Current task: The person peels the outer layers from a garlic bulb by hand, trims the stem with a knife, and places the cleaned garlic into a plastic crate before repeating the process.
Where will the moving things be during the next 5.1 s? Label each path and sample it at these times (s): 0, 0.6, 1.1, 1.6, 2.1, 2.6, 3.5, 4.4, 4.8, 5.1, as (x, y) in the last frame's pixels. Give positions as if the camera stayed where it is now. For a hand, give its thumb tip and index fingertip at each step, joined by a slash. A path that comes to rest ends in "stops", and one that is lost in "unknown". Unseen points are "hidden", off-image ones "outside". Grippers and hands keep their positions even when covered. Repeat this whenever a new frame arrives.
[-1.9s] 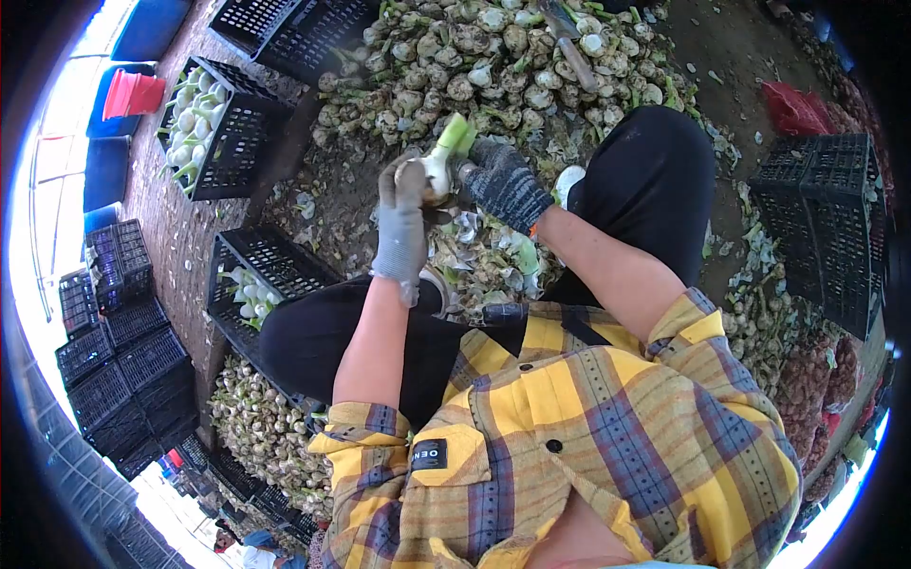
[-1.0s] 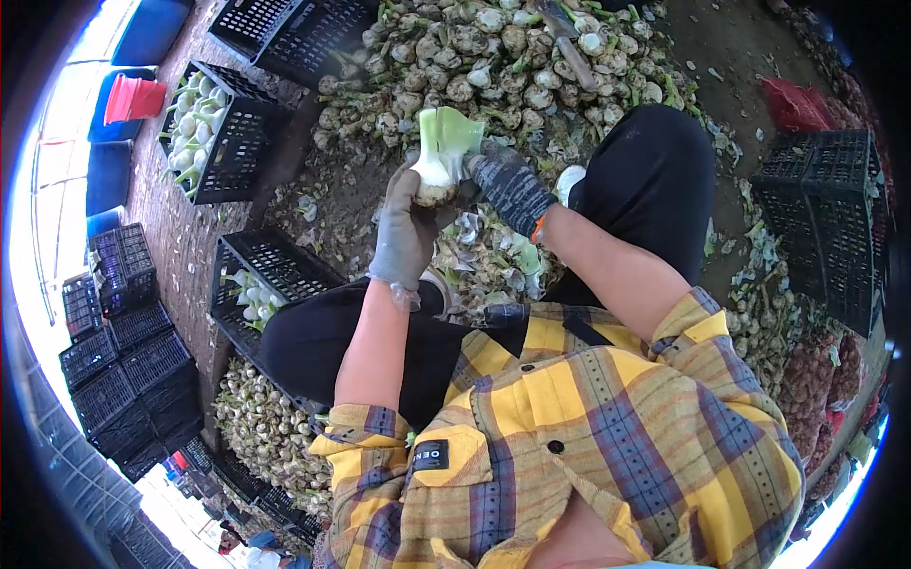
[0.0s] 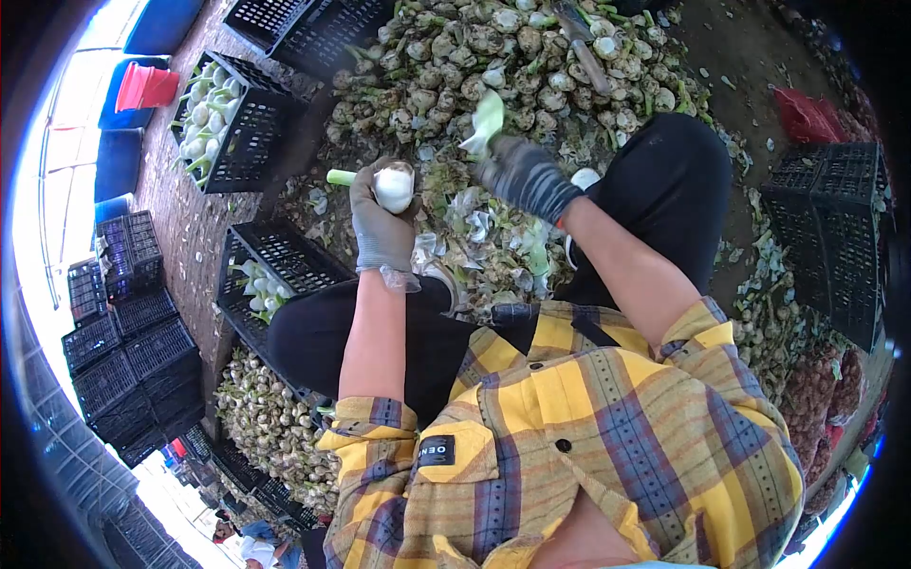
garlic bulb with green stem: (391, 186) (443, 199) (442, 189) (436, 192) (408, 187) (431, 200) hidden hidden hidden hidden
garlic bulb with green stem: hidden hidden hidden hidden hidden hidden hidden (401, 109) (463, 157) (464, 185)
left hand: (362, 168)/(384, 162) (421, 165)/(442, 167) (425, 164)/(427, 157) (416, 162)/(418, 154) (383, 171)/(393, 159) (410, 175)/(434, 165) (304, 111)/(309, 115) (402, 106)/(393, 106) (463, 172)/(460, 132) (441, 166)/(443, 149)
right hand: (481, 156)/(483, 154) (451, 189)/(450, 191) (478, 162)/(483, 152) (465, 184)/(463, 173) (496, 141)/(489, 121) (459, 192)/(459, 184) (452, 208)/(448, 199) (466, 172)/(459, 179) (485, 135)/(469, 155) (476, 160)/(473, 168)

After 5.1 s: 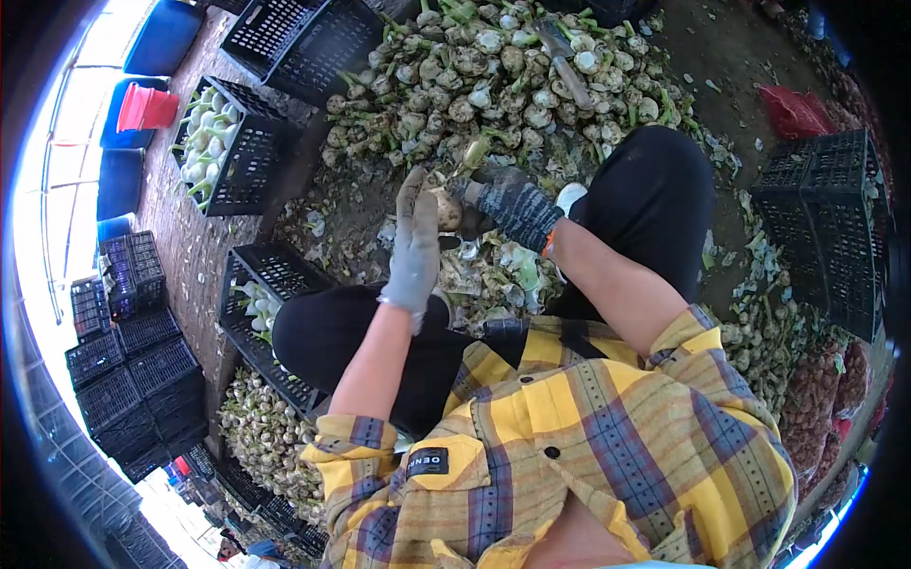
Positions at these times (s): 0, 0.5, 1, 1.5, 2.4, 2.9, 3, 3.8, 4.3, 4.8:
garlic bulb with green stem: (446, 208) (433, 206) (431, 204) (430, 205) (445, 198) (447, 197) (436, 200) (444, 193) (430, 198) (385, 219)
left hand: (422, 191)/(426, 174) (407, 191)/(413, 178) (396, 186)/(430, 182) (402, 184)/(435, 187) (431, 191)/(440, 187) (434, 191)/(442, 192) (439, 191)/(436, 183) (424, 187)/(443, 182) (405, 185)/(428, 180) (344, 204)/(383, 193)
right hand: (455, 184)/(455, 190) (455, 196)/(455, 194) (442, 196)/(444, 188) (451, 197)/(452, 197) (463, 182)/(463, 178) (469, 184)/(468, 186) (470, 177)/(461, 178) (473, 180)/(465, 183) (467, 184)/(458, 188) (454, 235)/(467, 215)

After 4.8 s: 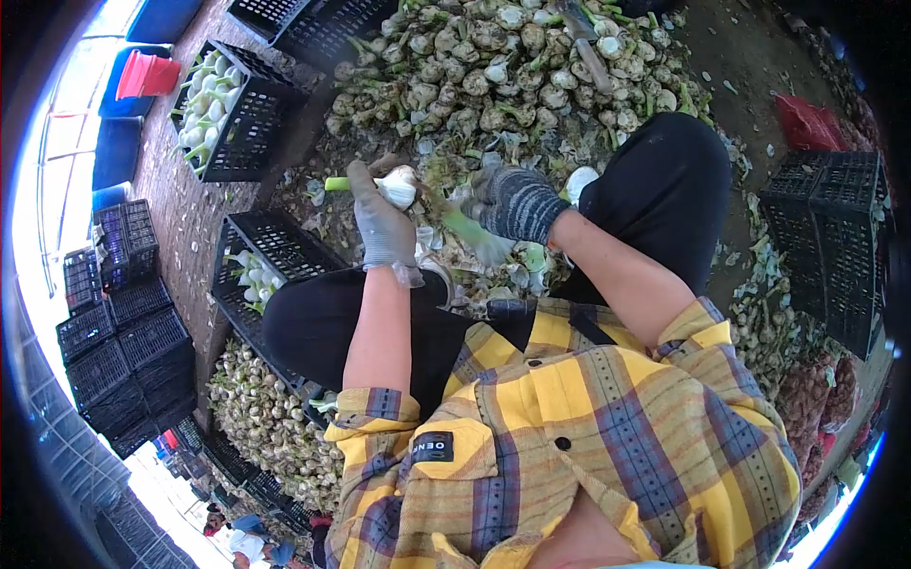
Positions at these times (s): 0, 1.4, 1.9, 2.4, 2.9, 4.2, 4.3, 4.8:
garlic bulb with green stem: (396, 186) (432, 189) (446, 195) (422, 181) (412, 189) (195, 110) hidden hidden
left hand: (353, 168)/(395, 158) (399, 160)/(429, 162) (438, 168)/(442, 165) (403, 159)/(416, 154) (386, 171)/(411, 161) (201, 113)/(212, 109) (231, 117)/(237, 124) (369, 106)/(365, 109)
right hand: (467, 208)/(480, 188) (462, 172)/(459, 182) (460, 189)/(465, 186) (482, 158)/(482, 156) (450, 197)/(448, 158) (445, 232)/(444, 220) (443, 231)/(441, 217) (437, 225)/(432, 209)

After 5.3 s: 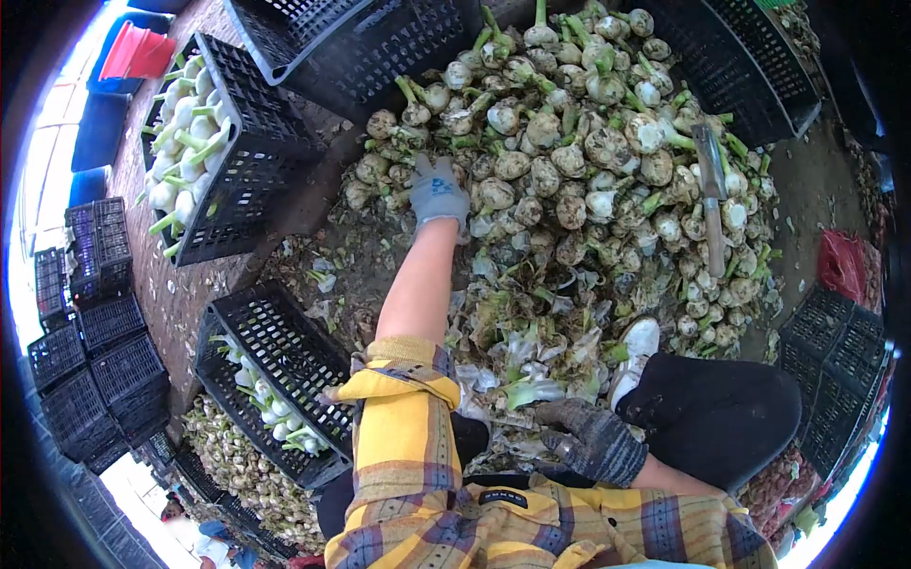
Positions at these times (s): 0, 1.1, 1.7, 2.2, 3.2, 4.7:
garlic bulb with green stem: hidden (618, 468) (590, 468) (586, 458) (576, 450) (566, 458)
left hand: (457, 193)/(440, 160) (626, 479)/(621, 442) (590, 481)/(586, 446) (588, 458)/(580, 429) (584, 455)/(568, 416) (580, 457)/(562, 419)
right hand: (552, 441)/(544, 413) (634, 474)/(620, 439) (610, 466)/(608, 438) (623, 455)/(616, 433) (625, 442)/(616, 422) (597, 460)/(604, 425)

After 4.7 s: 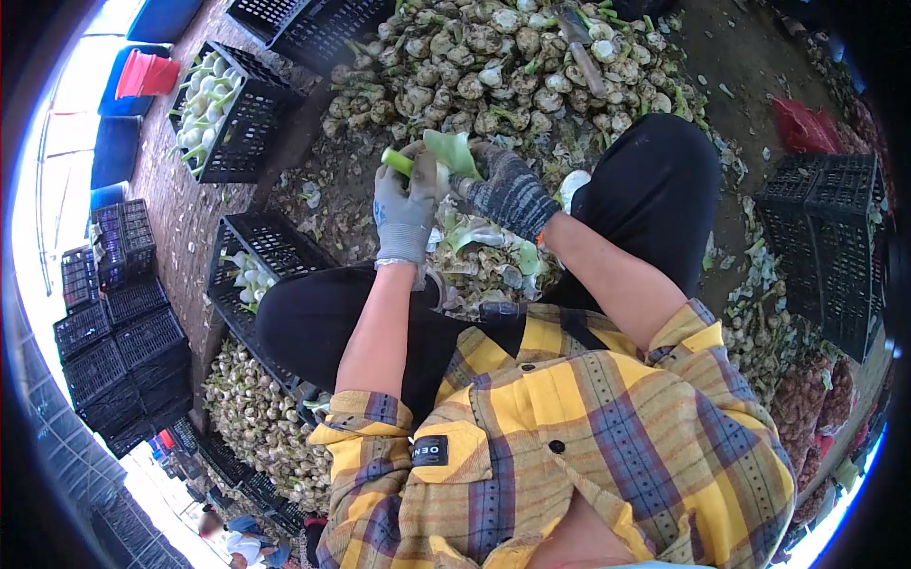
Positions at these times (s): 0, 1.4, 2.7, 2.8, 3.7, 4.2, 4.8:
garlic bulb with green stem: (430, 181) (397, 182) hidden hidden hidden hidden hidden
garlic bulb with green stem: hidden hidden hidden hidden hidden (369, 108) (426, 99)
left hand: (424, 156)/(418, 148) (374, 162)/(382, 149) (224, 132)/(231, 137) (265, 130)/(271, 135) (393, 113)/(383, 97) (391, 123)/(386, 113) (434, 94)/(433, 90)
right hand: (458, 180)/(461, 156) (497, 126)/(489, 119) (439, 232)/(428, 208) (437, 235)/(428, 209) (428, 200)/(425, 182) (443, 223)/(438, 197) (464, 140)/(480, 105)

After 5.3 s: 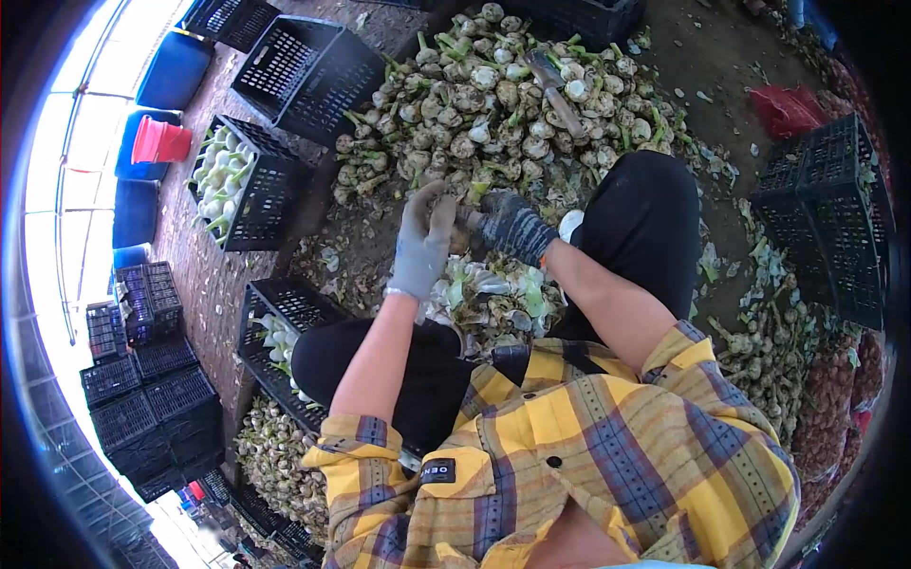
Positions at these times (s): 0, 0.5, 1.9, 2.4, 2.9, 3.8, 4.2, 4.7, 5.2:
garlic bulb with green stem: (458, 225) (454, 240) (447, 233) (445, 238) (440, 240) (421, 250) stops
left hand: (450, 204)/(445, 188) (432, 219)/(434, 207) (427, 221)/(440, 214) (422, 226)/(451, 220) (429, 225)/(436, 224) (397, 229)/(416, 226) (414, 227)/(426, 224) (400, 225)/(413, 219) (402, 228)/(408, 220)
right hand: (460, 219)/(469, 214) (463, 230)/(468, 221) (469, 220)/(467, 220) (468, 239)/(469, 227) (466, 226)/(464, 208) (436, 245)/(446, 242) (453, 246)/(453, 242) (456, 234)/(448, 218) (473, 212)/(474, 206)

